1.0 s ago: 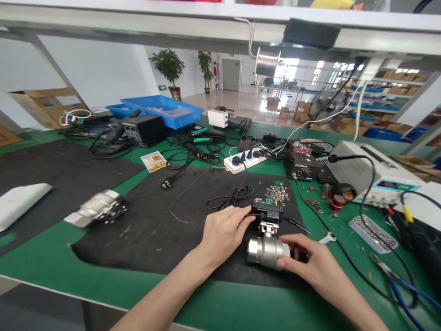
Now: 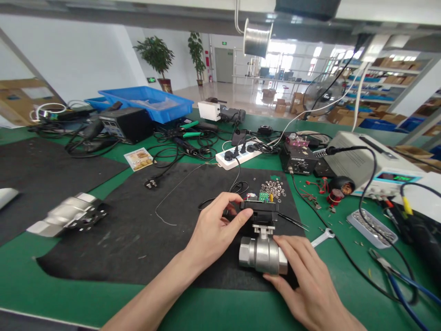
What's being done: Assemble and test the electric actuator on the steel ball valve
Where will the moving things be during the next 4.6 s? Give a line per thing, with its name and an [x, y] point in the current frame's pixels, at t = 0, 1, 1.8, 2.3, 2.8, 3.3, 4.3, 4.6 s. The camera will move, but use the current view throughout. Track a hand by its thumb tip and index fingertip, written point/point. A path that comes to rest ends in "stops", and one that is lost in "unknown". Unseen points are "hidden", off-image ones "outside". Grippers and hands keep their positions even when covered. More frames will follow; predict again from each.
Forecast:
steel ball valve with electric actuator: [263, 239] [263, 246] [265, 240] [267, 240] [267, 238] [266, 242] [268, 224] [267, 225]
left hand: [248, 211]/[244, 205] [264, 219]/[263, 207] unknown
right hand: [273, 273]/[274, 241] [276, 277]/[274, 247] [274, 271]/[275, 239] [276, 271]/[276, 238] [274, 269]/[276, 236] [274, 269]/[274, 237] [287, 196]/[287, 198] [286, 199]/[286, 200]

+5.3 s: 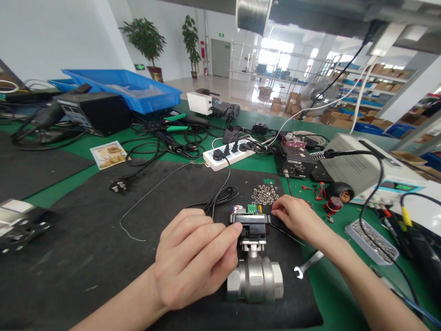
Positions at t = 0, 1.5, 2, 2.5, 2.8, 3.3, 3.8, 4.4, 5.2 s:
steel ball valve with electric actuator: [253, 258] [253, 268] [254, 262] [255, 262] [256, 263] [255, 263] [253, 267] [252, 266] [250, 274]
small metal washer: [271, 211] [270, 256] [261, 251] [259, 250] hidden hidden hidden hidden hidden
small steel nut: hidden hidden hidden hidden hidden hidden hidden [270, 200] [259, 253]
left hand: [229, 235]/[239, 228] [242, 260]/[247, 258] [235, 260]/[235, 262] [245, 263]/[248, 262] [244, 262]/[248, 255] [245, 261]/[248, 254] [239, 256]/[249, 246] [237, 251]/[246, 241] [242, 261]/[254, 261]
right hand: [275, 210]/[275, 213] [270, 255]/[267, 256] [268, 258]/[261, 256] [271, 257]/[259, 259] [272, 259]/[263, 260] [276, 251]/[265, 254] [273, 202]/[268, 200] [275, 203]/[272, 205] [259, 258]/[258, 257]

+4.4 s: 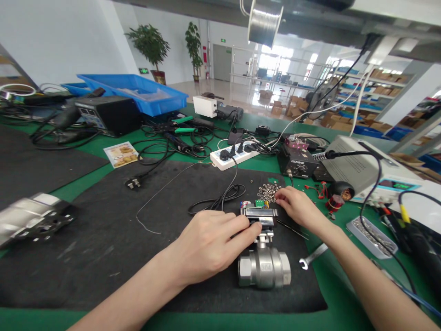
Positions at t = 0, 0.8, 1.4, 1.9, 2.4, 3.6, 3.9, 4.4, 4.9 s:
small steel nut: [275, 197] [269, 240] stops
left hand: [249, 237]/[258, 228] [255, 244]/[266, 245] [258, 250]/[257, 247] stops
right hand: [279, 199]/[276, 201] [270, 243]/[268, 244] [271, 243]/[273, 246] [268, 241]/[273, 245] [271, 241]/[274, 250] stops

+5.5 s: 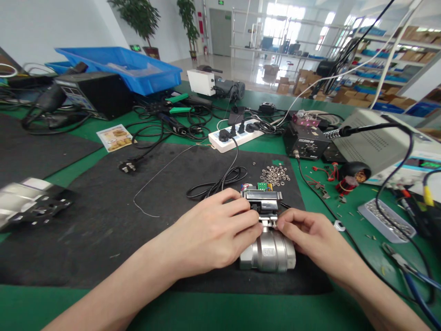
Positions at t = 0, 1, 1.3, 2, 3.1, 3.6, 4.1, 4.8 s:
steel ball valve with electric actuator: [266, 234] [266, 234] [266, 234] [269, 235] [273, 235] [276, 237] stops
small steel nut: [276, 224] [273, 224] [278, 222] [279, 226] [277, 223] [283, 222] [287, 220] [289, 226]
left hand: [257, 235]/[260, 233] [257, 229]/[259, 228] [256, 227]/[260, 225] [262, 237]/[270, 232] [268, 234]/[267, 234] [275, 237]/[279, 233] [280, 238]/[282, 234] [277, 243]/[283, 242]
right hand: [275, 224]/[277, 234] [272, 225]/[275, 235] [276, 222]/[279, 232] [280, 226]/[282, 236] [280, 227]/[286, 224] [285, 222]/[284, 226] [290, 225]/[288, 226] [292, 231]/[289, 232]

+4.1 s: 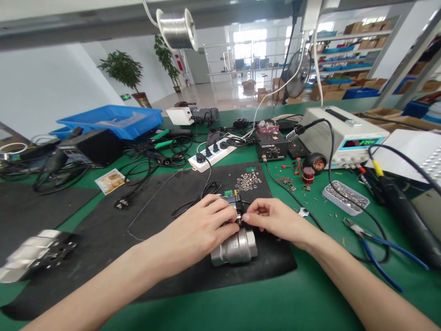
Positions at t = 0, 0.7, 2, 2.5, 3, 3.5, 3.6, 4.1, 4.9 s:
small steel nut: [243, 217] [243, 221] [240, 219] [234, 222] [245, 218] [241, 219] [240, 219] [237, 221] [233, 224]
left hand: [233, 232]/[238, 229] [230, 236]/[239, 235] [234, 234]/[237, 233] [213, 239]/[217, 236] [222, 234]/[226, 231] [217, 241]/[229, 231] [217, 241]/[230, 230] [216, 243]/[231, 232] [214, 243]/[229, 234]
right hand: [243, 221]/[246, 222] [243, 224]/[245, 226] [238, 223]/[246, 220] [237, 222]/[246, 220] [243, 219]/[248, 219] [240, 219]/[245, 220] [239, 220]/[245, 221] [236, 222]/[243, 224] [232, 225]/[243, 227]

